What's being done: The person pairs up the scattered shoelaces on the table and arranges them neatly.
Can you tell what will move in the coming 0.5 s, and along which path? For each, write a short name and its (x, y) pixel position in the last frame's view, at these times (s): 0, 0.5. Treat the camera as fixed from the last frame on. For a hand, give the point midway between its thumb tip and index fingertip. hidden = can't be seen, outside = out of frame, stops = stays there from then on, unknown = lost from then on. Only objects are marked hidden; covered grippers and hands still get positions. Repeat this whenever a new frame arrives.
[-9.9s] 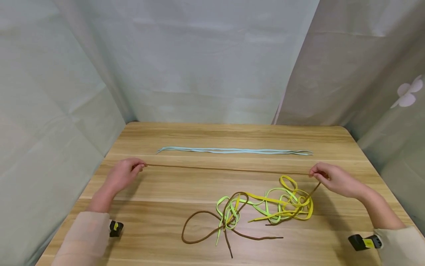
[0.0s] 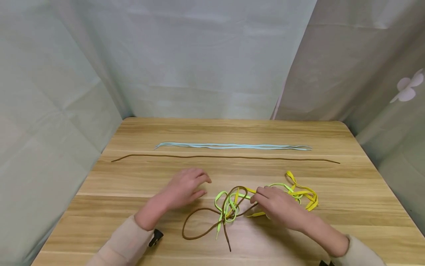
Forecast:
brown shoelace: (224, 206) (232, 203)
left hand: (201, 188) (221, 193)
right hand: (248, 204) (251, 191)

